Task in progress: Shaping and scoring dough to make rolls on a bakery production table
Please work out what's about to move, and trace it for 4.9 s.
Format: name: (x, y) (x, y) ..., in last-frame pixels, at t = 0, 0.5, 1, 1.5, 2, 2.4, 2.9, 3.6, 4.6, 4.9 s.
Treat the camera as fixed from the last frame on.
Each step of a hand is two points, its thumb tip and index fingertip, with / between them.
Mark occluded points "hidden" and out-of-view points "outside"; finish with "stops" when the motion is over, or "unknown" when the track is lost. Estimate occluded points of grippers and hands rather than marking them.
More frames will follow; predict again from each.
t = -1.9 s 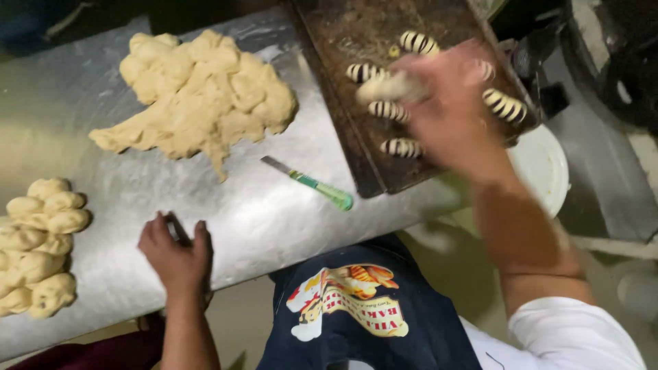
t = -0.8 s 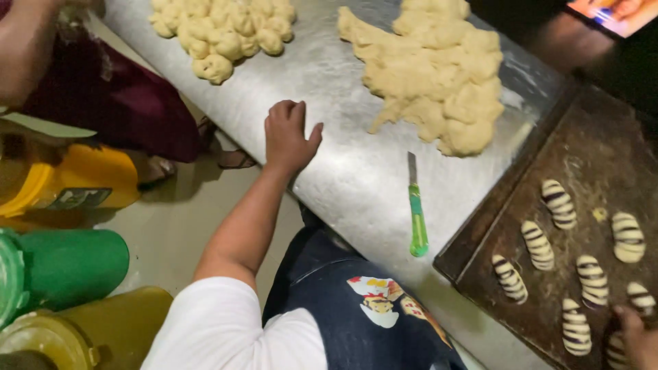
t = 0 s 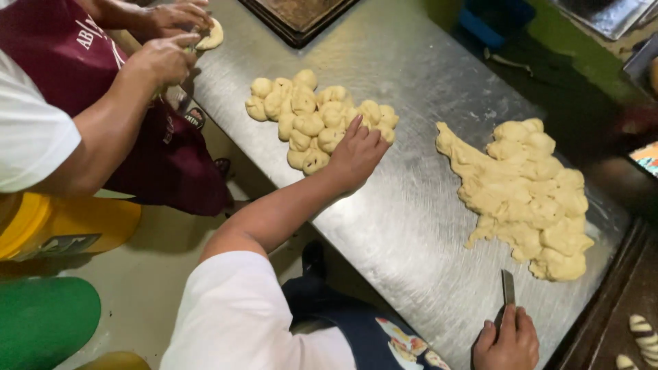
green-handled knife: (509, 308) (506, 311) (507, 327) (430, 335) (427, 308) (441, 336) (441, 323) (519, 329) stops
filled dough piece: hidden hidden (449, 286) (432, 279) (433, 277) (433, 279) (432, 281) (422, 271) (419, 275) (429, 271)
left hand: (367, 153)/(383, 144) (443, 295)/(452, 265) (453, 327)/(454, 279) (390, 293)/(399, 275) (411, 301)/(420, 280) (421, 294)/(419, 282) (435, 300)/(436, 270) (415, 292)/(424, 260) (411, 287)/(425, 270) (428, 276)/(435, 259)
right hand: (490, 319)/(512, 304) (487, 325)/(507, 306) (505, 338)/(513, 331) (425, 348)/(431, 311) (422, 324)/(431, 287) (443, 354)/(441, 317) (439, 335)/(448, 299) (435, 298)/(437, 257) (421, 291)/(434, 272) (429, 285)/(448, 268)

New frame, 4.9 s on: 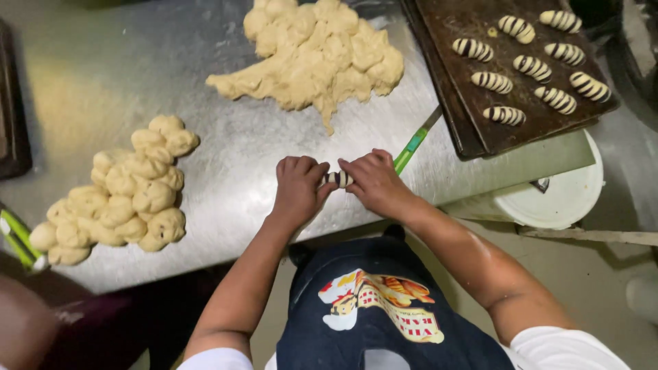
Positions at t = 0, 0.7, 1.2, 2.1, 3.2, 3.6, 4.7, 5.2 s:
green-handled knife: (416, 141) (416, 141) (416, 141) (401, 161) (425, 154) (423, 152) (368, 209) (370, 192)
filled dough piece: (337, 179) outside outside (453, 10) stops
filled dough piece: hidden hidden hidden (250, 201) (367, 162) (362, 165) (349, 174) (352, 175)
left hand: (337, 185)/(328, 169) (319, 190)/(287, 174) (314, 193)/(287, 181) (257, 211)/(232, 191) (395, 177)/(360, 152) (400, 184)/(368, 157) (344, 196)/(337, 183) (359, 192)/(340, 172)
right hand: (344, 189)/(339, 165) outside (441, 41)/(453, 53) (426, 176)/(415, 141) (424, 175)/(424, 147) (425, 164)/(418, 148) (384, 228)/(369, 207) (377, 205)/(359, 174)

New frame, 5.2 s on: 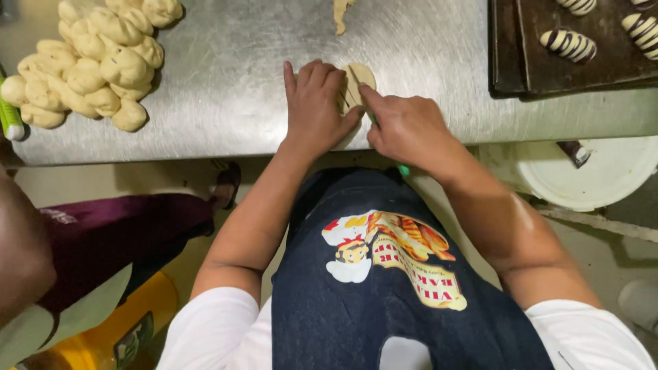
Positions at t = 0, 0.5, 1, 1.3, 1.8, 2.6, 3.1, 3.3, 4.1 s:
green-handled knife: (372, 113) (395, 139) (437, 81) (449, 68) stops
filled dough piece: (356, 87) (358, 86) (358, 87) (359, 88) (366, 115) (345, 107) (353, 123) (350, 88) (333, 106)
left hand: (360, 111)/(342, 81) (365, 107)/(349, 79) (359, 117)/(337, 63) (355, 123)/(333, 76) (350, 133)/(343, 113) (342, 127)/(339, 104) (339, 140)/(336, 124) (326, 99)/(328, 92) (336, 119)/(332, 109)
right hand: (376, 128)/(363, 86) (399, 151)/(387, 116) (440, 93)/(437, 66) (362, 117)/(347, 72) (364, 132)/(352, 96) (344, 122)/(347, 99) (355, 131)/(354, 112) (355, 96)/(362, 96) (346, 113)/(350, 102)

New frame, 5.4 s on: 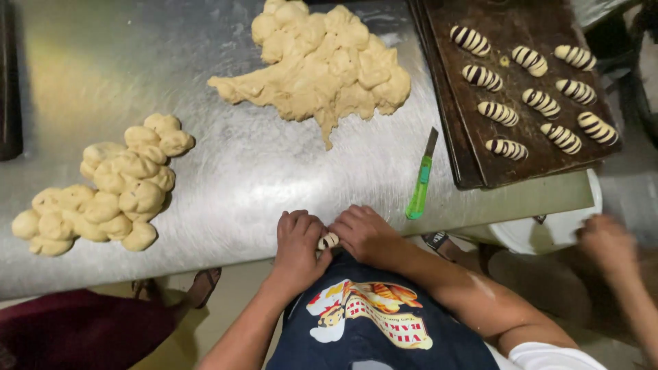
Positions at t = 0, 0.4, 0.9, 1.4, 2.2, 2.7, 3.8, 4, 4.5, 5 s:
green-handled knife: (424, 174) (424, 174) (424, 174) (424, 174) (424, 174) (424, 174) (404, 182) (403, 183) (409, 197) (337, 237)
filled dough piece: (328, 242) (444, 99) (450, 2) (445, 10) (458, 14) stops
filled dough piece: hidden hidden hidden hidden hidden (165, 165) (348, 202) (348, 203) (336, 207) (327, 213)
left hand: (331, 251)/(323, 237) (337, 218)/(314, 197) (324, 209)/(306, 197) (322, 212)/(305, 203) (157, 161)/(125, 162) (177, 174)/(167, 163) (374, 217)/(347, 190) (381, 217)/(351, 188) (380, 221)/(350, 192) (322, 244)/(311, 226)
right hand: (332, 240)/(334, 231) (439, 107)/(443, 84) (453, 10)/outside (440, 16)/outside (400, 207)/(400, 185) (406, 208)/(394, 191) (412, 213)/(405, 191) (414, 206)/(409, 193) (418, 214)/(415, 195) (340, 259)/(323, 223)

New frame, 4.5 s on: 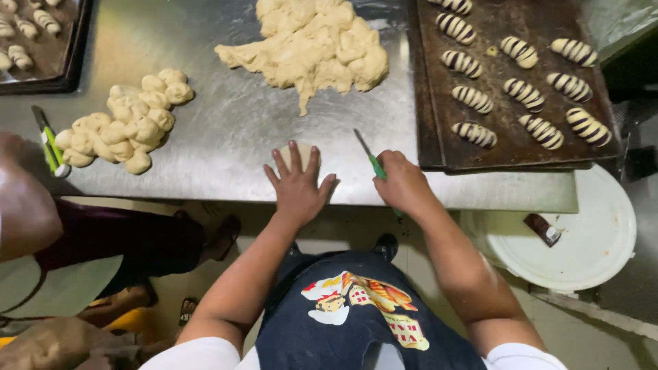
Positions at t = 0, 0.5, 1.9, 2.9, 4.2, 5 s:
green-handled knife: (377, 169) (287, 188) (320, 207) (378, 148) stops
filled dough piece: (298, 158) (284, 158) (299, 161) (290, 162) (292, 152) (289, 163)
left hand: (336, 178)/(316, 150) (282, 192)/(274, 173) (301, 177)/(292, 154) (293, 184)/(282, 154) (294, 161)/(287, 141) (194, 80)/(180, 65)
right hand: (378, 181)/(379, 164) (289, 202)/(281, 168) (322, 216)/(314, 184) (296, 176)/(290, 153) (293, 166)/(297, 141) (288, 177)/(287, 151)

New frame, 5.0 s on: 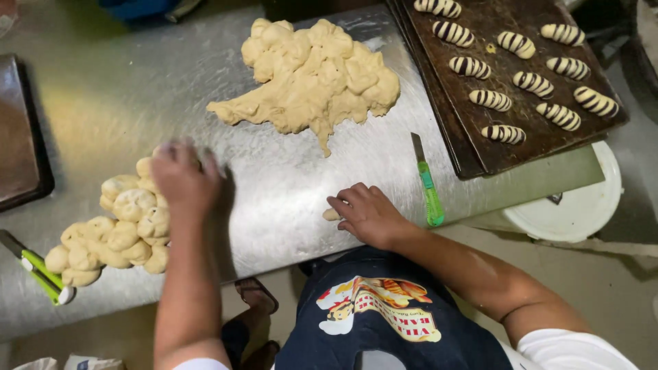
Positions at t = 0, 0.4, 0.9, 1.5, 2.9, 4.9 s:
green-handled knife: (426, 179) (426, 179) (426, 179) (422, 175) (435, 196) (395, 194)
filled dough piece: (337, 213) (415, 118) (495, 7) (496, 16) stops
filled dough piece: hidden (171, 157) (163, 171) (268, 176) (336, 195) (328, 196)
left hand: (207, 154)/(190, 143) (189, 173)/(177, 150) (183, 186)/(176, 163) (273, 183)/(256, 170) (388, 216)/(351, 191) unknown
right hand: (339, 227)/(330, 201) (415, 130)/(411, 116) (487, 18)/(498, 2) (422, 193)/(421, 166) (434, 210)/(436, 168) (401, 205)/(396, 173)

